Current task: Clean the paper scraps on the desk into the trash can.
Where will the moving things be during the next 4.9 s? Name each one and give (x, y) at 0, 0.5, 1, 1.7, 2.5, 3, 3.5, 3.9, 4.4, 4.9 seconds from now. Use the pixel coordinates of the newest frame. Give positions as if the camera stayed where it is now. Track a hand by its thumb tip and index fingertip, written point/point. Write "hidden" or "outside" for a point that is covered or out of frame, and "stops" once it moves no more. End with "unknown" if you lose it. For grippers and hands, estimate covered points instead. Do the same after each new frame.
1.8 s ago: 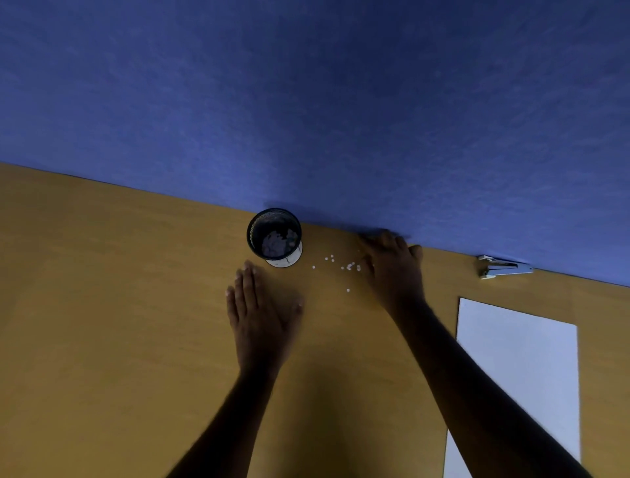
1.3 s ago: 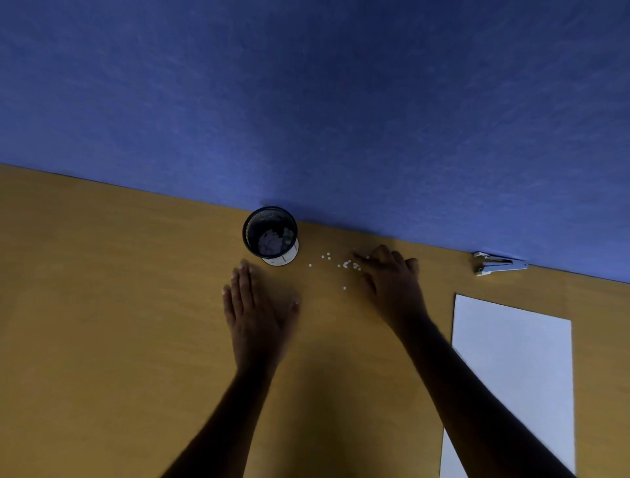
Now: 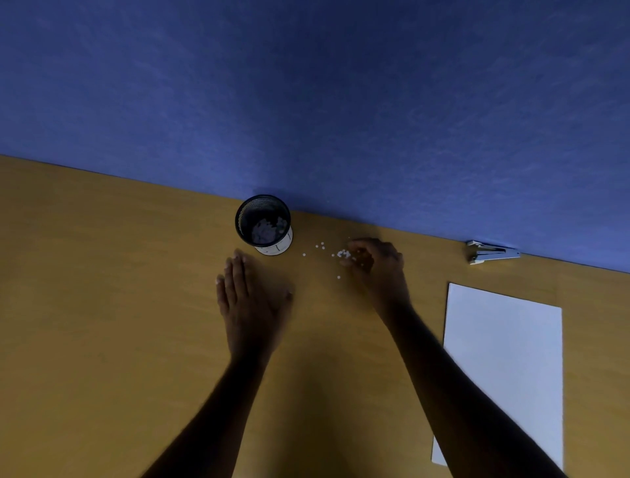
pinch of white paper scraps: (345, 254) (341, 254) (351, 248) (255, 209) (259, 214) hidden hidden hidden hidden hidden
pinch of white paper scraps: (321, 245) (321, 245) (321, 245) (321, 245) (321, 245) (321, 245) (321, 245) (334, 250) (349, 256) (349, 262)
right hand: (344, 261)/(350, 246) (345, 255)/(346, 249) (356, 248)/(354, 241) (261, 209)/(259, 200) (266, 216)/(263, 210) (271, 200)/(265, 193) (333, 230)/(317, 216) (354, 267)/(331, 248) (361, 264)/(355, 245) (359, 266)/(364, 249)

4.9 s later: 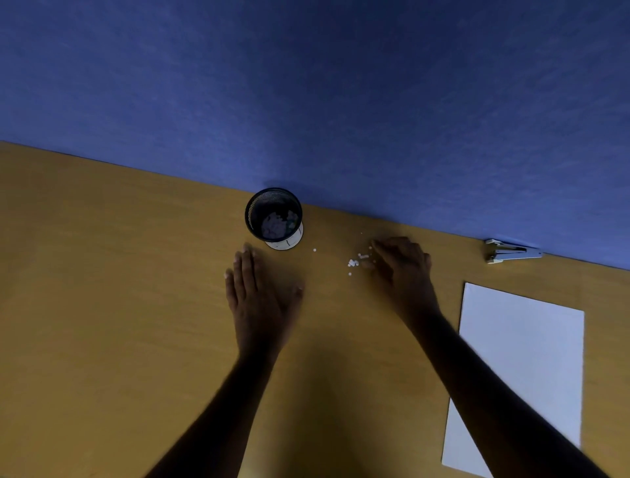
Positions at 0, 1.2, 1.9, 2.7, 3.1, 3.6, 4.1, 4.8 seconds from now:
pinch of white paper scraps: (360, 258) (353, 263) (272, 204) (273, 208) hidden hidden hidden hidden
right hand: (371, 263)/(376, 245) (358, 259)/(357, 260) (284, 205)/(279, 206) (273, 209)/(277, 199) (275, 198)/(275, 200) (294, 193)/(285, 186) (330, 275)/(312, 254) (372, 260)/(362, 230)

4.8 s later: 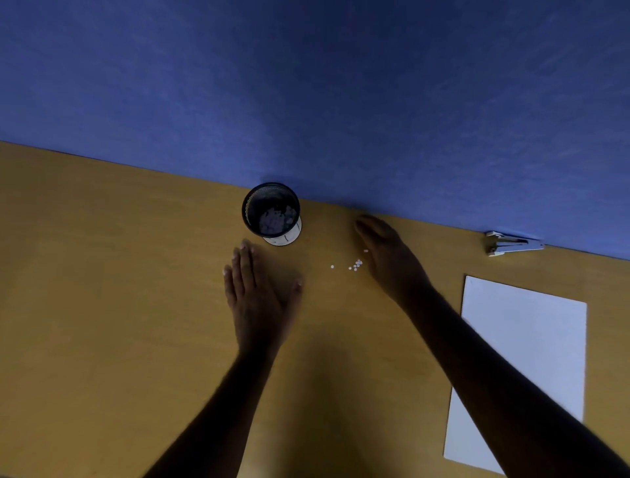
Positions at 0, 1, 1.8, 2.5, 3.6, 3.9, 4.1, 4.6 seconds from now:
pinch of white paper scraps: (356, 264) (356, 264) (356, 264) (356, 264) (351, 264) (363, 241) (332, 213) (275, 209)
right hand: (371, 254)/(361, 224) (378, 272)/(373, 246) (385, 277)/(375, 253) (366, 276)/(370, 256) (353, 265)/(360, 262) (365, 240)/(362, 240) (335, 211)/(331, 214) (279, 208)/(282, 213)

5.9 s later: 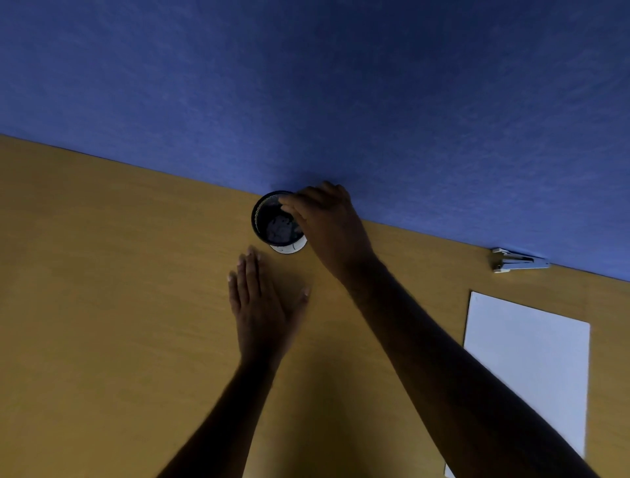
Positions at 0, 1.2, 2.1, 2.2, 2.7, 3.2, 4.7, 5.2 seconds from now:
pinch of white paper scraps: (359, 276) (359, 276) (350, 280) (344, 282) (348, 279) (349, 281) (280, 211) (272, 202)
right hand: (292, 211)/(287, 200) (376, 300)/(375, 273) (364, 311)/(359, 283) (356, 307)/(352, 279) (362, 298)/(347, 276) (353, 287)/(350, 273) (290, 211)/(286, 211) (277, 195)/(277, 195)

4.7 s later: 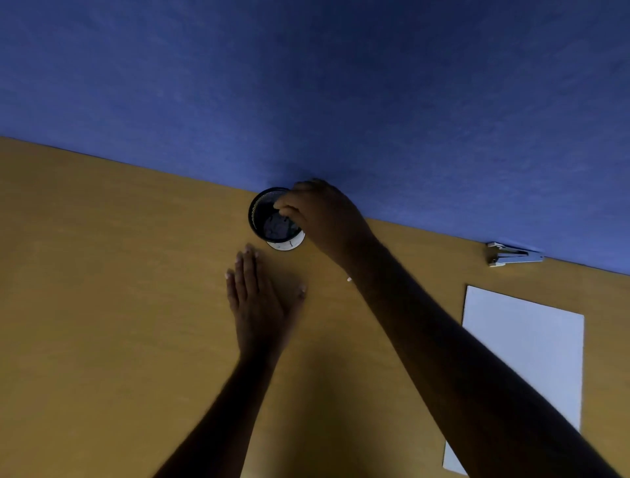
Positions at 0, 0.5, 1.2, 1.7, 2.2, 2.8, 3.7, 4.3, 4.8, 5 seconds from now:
small white paper scrap: (349, 280) (349, 280) (349, 280) (347, 279) (348, 279) (296, 217) (281, 208) hidden hidden hidden
right hand: (286, 208)/(283, 207) (274, 191)/(273, 192) (346, 226)/(344, 226) (349, 281)/(349, 272) (351, 277)/(353, 277) (303, 216)/(303, 216) (286, 206)/(283, 203) (346, 235)/(347, 232) (352, 279)/(350, 276) (352, 278)/(355, 278)

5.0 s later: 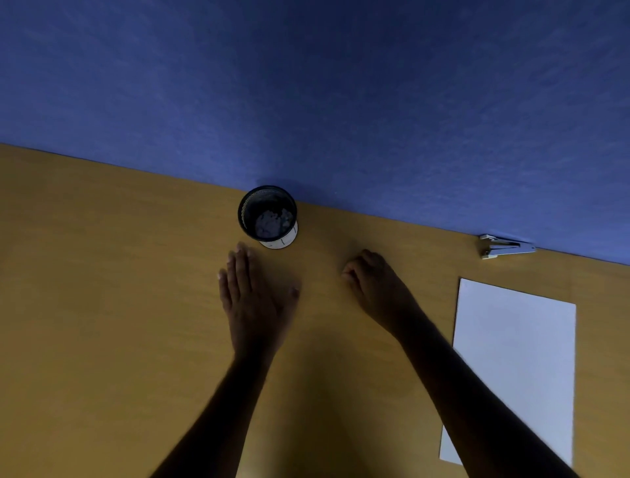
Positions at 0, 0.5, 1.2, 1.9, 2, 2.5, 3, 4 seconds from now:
tiny white paper speck: (345, 272) (345, 272) (346, 270) (346, 268) (347, 268) (366, 257) (275, 209) hidden
right hand: (345, 275)/(348, 275) (353, 240)/(351, 240) (346, 269)/(349, 269) (350, 270)/(348, 267) (350, 270)/(348, 269) (366, 257)/(364, 255) (282, 205)/(291, 207) (301, 204)/(290, 196)

